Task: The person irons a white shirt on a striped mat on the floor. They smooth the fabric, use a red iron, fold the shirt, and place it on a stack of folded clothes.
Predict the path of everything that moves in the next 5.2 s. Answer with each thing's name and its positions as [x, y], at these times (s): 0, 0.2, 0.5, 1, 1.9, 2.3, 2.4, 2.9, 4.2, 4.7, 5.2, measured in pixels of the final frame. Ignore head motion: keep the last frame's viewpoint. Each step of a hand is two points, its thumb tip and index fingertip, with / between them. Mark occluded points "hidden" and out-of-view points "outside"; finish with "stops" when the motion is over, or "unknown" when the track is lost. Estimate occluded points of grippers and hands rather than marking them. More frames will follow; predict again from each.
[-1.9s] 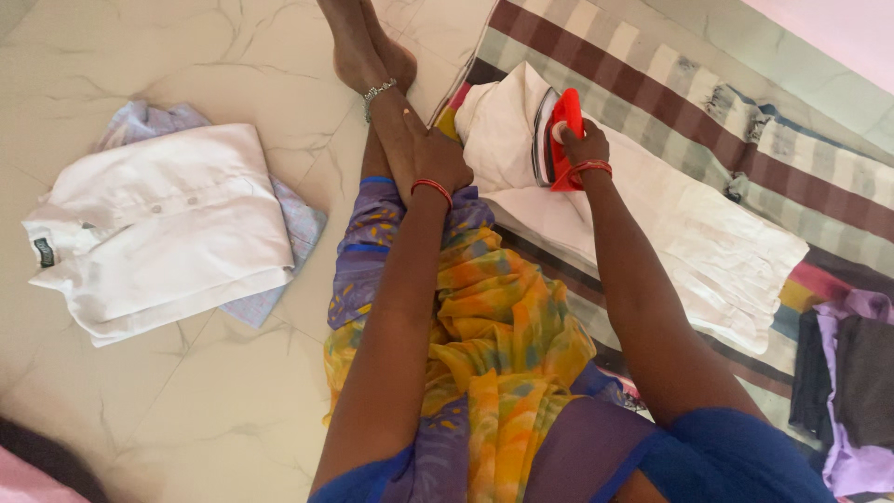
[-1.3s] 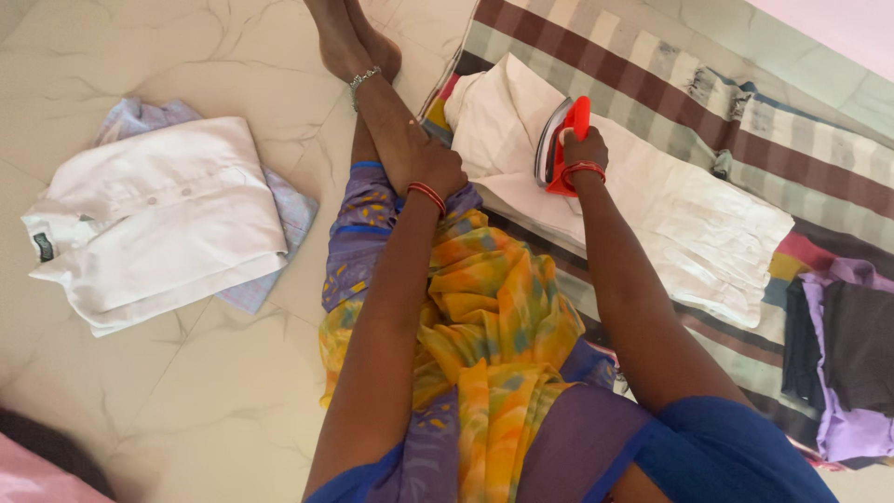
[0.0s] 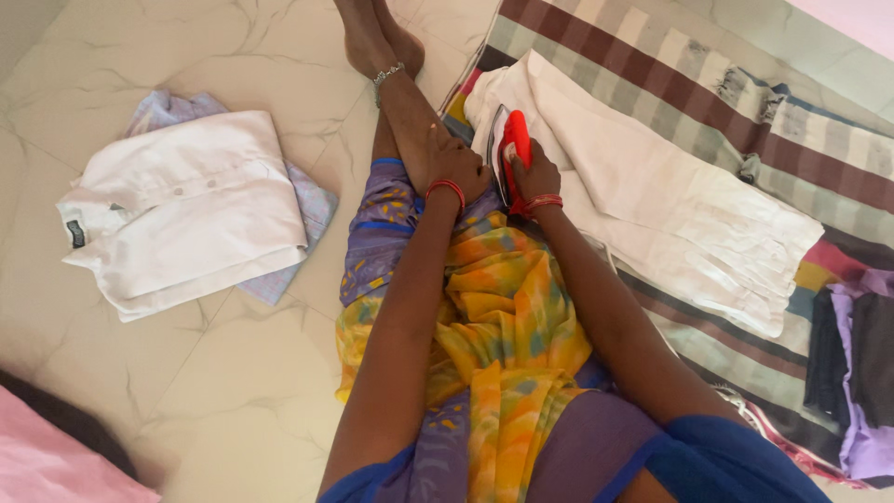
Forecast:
red iron: [511, 154] [510, 154] [504, 158] [500, 172] [516, 169] [509, 163] [513, 172] [518, 187] [532, 197] [591, 194] [595, 192]
left hand: [486, 168]/[474, 175] [486, 167]/[473, 176] [484, 166]/[474, 174] [481, 171]/[473, 172] [493, 170]/[478, 175] [488, 177]/[476, 173] [486, 180]/[474, 175] [493, 182]/[476, 180] [499, 176]/[485, 184] [433, 120]/[417, 107] [456, 167]/[446, 145]
right hand: [512, 156]/[528, 138] [511, 154]/[527, 137] [508, 159]/[520, 140] [506, 167]/[518, 148] [520, 167]/[536, 153] [518, 154]/[530, 144] [522, 170]/[536, 155] [528, 186]/[544, 171] [532, 199]/[549, 182] [595, 192]/[603, 178] [594, 183]/[609, 172]

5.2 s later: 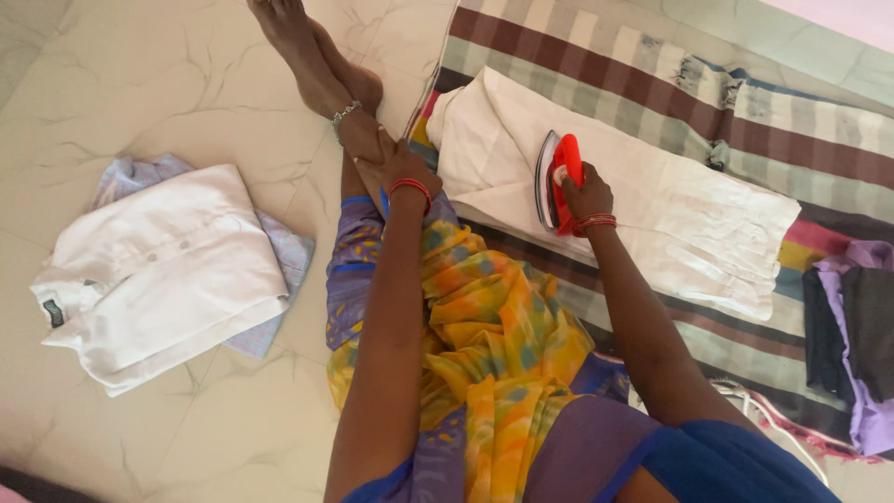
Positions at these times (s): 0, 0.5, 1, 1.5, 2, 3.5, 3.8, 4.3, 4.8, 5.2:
red iron: [560, 182] [556, 178] [549, 171] [545, 159] [555, 183] [586, 294] stops
cream-white collared shirt: [612, 193] [612, 193] [612, 193] [612, 193] [612, 193] [612, 193] [612, 193] [609, 186] [659, 174] [688, 212]
left hand: [427, 178]/[415, 159] [438, 168]/[424, 168] [454, 197]/[424, 166] [442, 167]/[432, 144] [479, 231]/[470, 207] [474, 203]/[457, 197] [473, 206]/[458, 200] [476, 203]/[462, 202] [470, 205]/[451, 205] [470, 206]/[450, 203]
right hand: [564, 174]/[578, 162] [560, 172]/[574, 161] [554, 167]/[568, 156] [549, 157]/[564, 148] [559, 181]/[574, 168] [571, 250]/[580, 236] [469, 171]/[469, 148] [435, 162]/[451, 132] [692, 160]/[701, 144] [765, 259]/[795, 264]

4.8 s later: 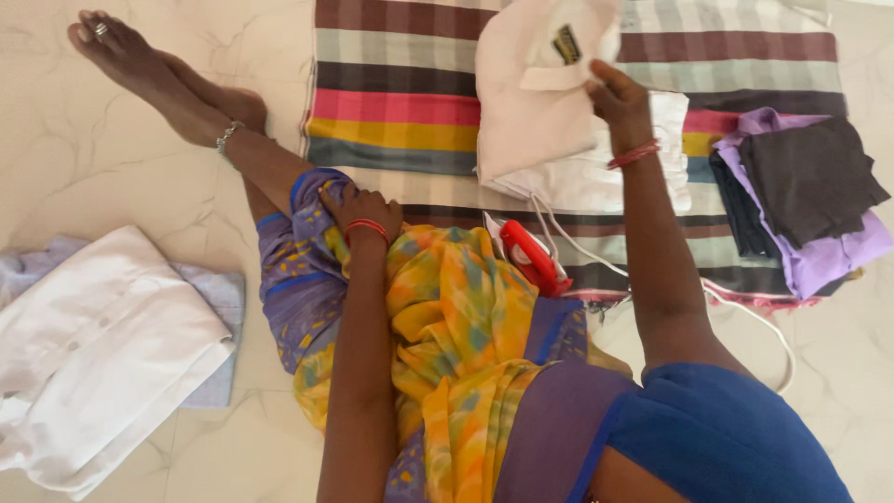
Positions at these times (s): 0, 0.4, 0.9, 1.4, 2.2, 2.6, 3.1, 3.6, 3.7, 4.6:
red iron: [525, 253] [525, 253] [525, 253] [525, 253] [525, 253] [525, 253] [525, 253] [525, 253] [525, 253] [511, 240]
cream-white collared shirt: [566, 112] [608, 138] [605, 134] [609, 137] [607, 139] [609, 138] [626, 134] [622, 132] [626, 133] [542, 113]
right hand: [589, 91]/[593, 72] [686, 164]/[713, 161] [566, 196]/[623, 154] [675, 180]/[666, 174] [655, 94]/[663, 45] [646, 114]/[652, 102] [580, 128]/[612, 107] [530, 148]/[556, 124] [557, 127]/[571, 117] [497, 242]/[503, 207]

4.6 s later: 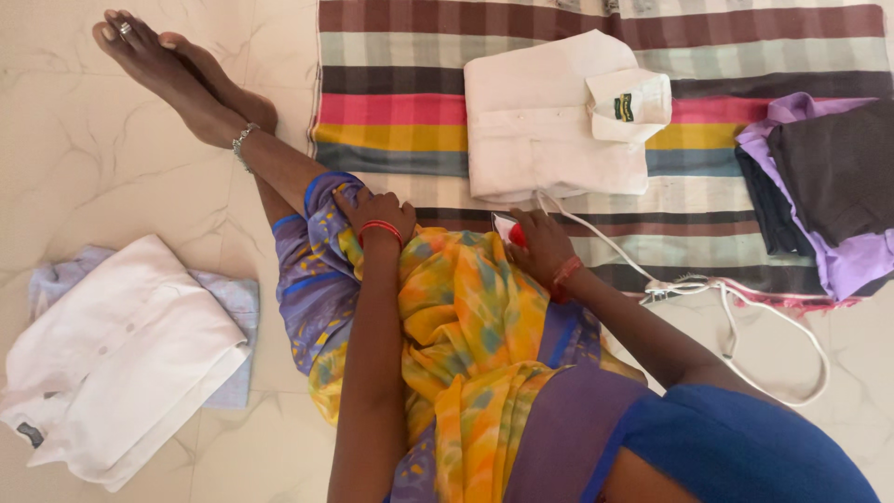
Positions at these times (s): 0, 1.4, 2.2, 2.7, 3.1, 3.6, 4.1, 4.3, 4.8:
red iron: [522, 242] [506, 158] [524, 173] [539, 179] [565, 174] [583, 185] [643, 130] [627, 115] [633, 113]
right hand: [510, 244]/[515, 209] [511, 137]/[515, 132] [533, 154]/[534, 152] [547, 158]/[545, 161] [576, 153]/[574, 154] [599, 163]/[599, 164] [650, 124]/[658, 110] [638, 103]/[659, 81] [646, 113]/[659, 90]

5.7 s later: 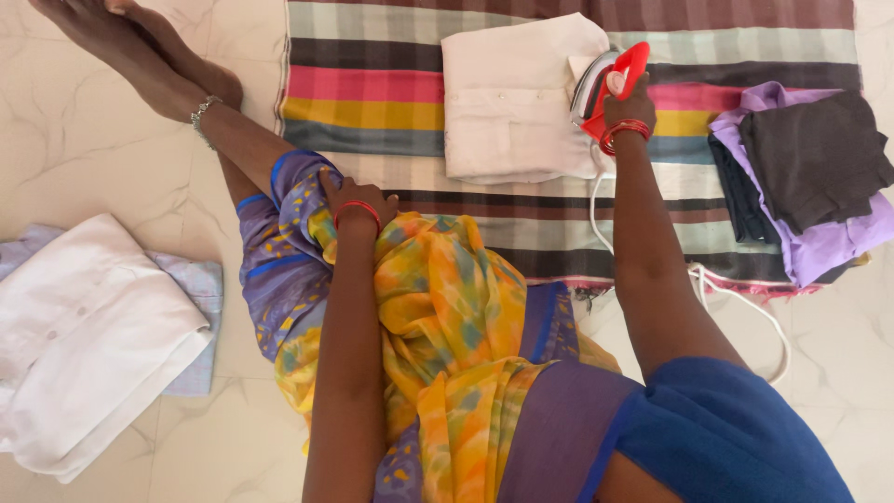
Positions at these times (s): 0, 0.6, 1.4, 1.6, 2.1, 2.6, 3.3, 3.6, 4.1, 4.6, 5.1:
red iron: [609, 92] [584, 84] [605, 88] [610, 80] [513, 73] [514, 77] [481, 76] [462, 81] [452, 77] [445, 75] [436, 91]
right hand: [607, 98]/[649, 67] [586, 110]/[615, 64] [602, 105]/[644, 72] [610, 81]/[644, 58] [524, 93]/[538, 53] [525, 97]/[542, 55] [494, 89]/[513, 47] [478, 99]/[495, 54] [483, 95]/[485, 50] [477, 83]/[473, 40] [460, 106]/[460, 61]

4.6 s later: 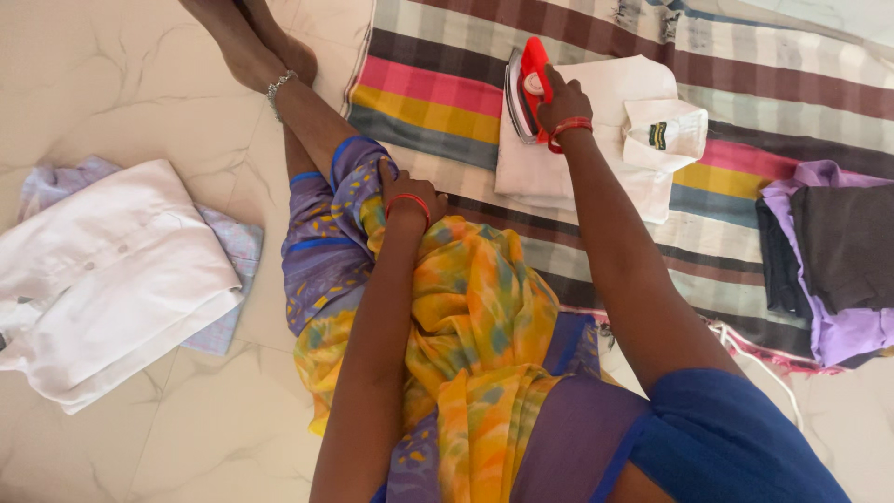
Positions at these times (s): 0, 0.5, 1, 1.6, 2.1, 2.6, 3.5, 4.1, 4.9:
red iron: [528, 91] [517, 105] [517, 137] [578, 114] [638, 107] [607, 156] [589, 305] stops
cream-white collared shirt: [595, 138] [595, 138] [595, 138] [595, 138] [595, 138] [595, 138] [595, 138] [613, 144] [858, 244]
left hand: [444, 195]/[421, 198] [444, 194]/[422, 199] [444, 191]/[422, 198] [446, 194]/[420, 200] [445, 196]/[420, 202] [447, 195]/[423, 200] [451, 195]/[425, 202] [449, 197]/[425, 203] [458, 214]/[427, 206]
right hand: [546, 105]/[550, 64] [524, 123]/[534, 81] [520, 161]/[531, 117] [585, 131]/[610, 101] [636, 120]/[664, 92] [605, 177]/[627, 143] [547, 225]/[558, 193] [546, 155]/[554, 150] outside

